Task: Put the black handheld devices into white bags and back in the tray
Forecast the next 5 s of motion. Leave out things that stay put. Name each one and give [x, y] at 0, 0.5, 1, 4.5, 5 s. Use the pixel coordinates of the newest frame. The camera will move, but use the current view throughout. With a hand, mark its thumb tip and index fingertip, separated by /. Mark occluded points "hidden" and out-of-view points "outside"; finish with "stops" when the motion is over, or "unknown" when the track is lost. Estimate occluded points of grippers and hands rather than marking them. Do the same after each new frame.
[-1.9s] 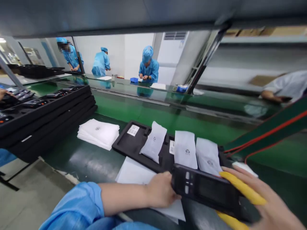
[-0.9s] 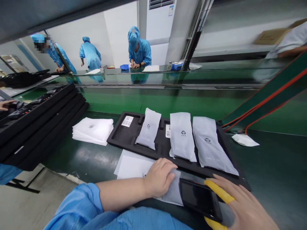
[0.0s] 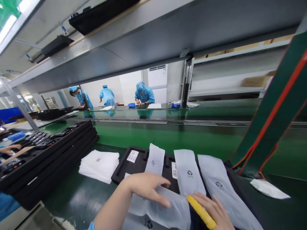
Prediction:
black handheld device: [185, 214] [193, 185] hidden hidden hidden
white bag with recycling logo: [161, 206] [187, 191] [191, 221] [141, 132] [141, 132]
black foam tray: [170, 176] [170, 176] [170, 176] [156, 140] [160, 139]
left hand: [177, 211]/[175, 192] [187, 206]/[181, 189] [196, 207]/[195, 191] unknown

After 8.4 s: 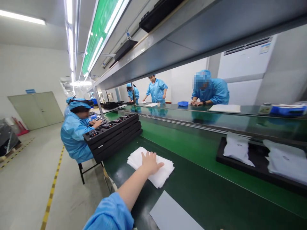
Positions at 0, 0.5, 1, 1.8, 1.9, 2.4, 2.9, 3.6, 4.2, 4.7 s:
white bag with recycling logo: [175, 217] [169, 205] [209, 219] outside outside outside outside outside outside outside
left hand: [164, 164]/[157, 155] outside outside outside unknown

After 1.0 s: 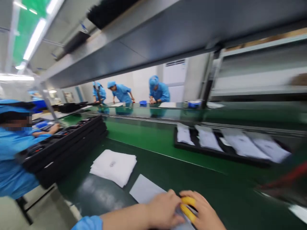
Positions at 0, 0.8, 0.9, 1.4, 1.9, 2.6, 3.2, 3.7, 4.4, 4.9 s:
white bag with recycling logo: [156, 198] [175, 205] [178, 206] stops
left hand: [186, 227]/[182, 207] outside/[185, 221] unknown
right hand: [186, 205]/[182, 207] [183, 203]/[180, 196] [184, 199]/[181, 195] [184, 200]/[180, 195] stops

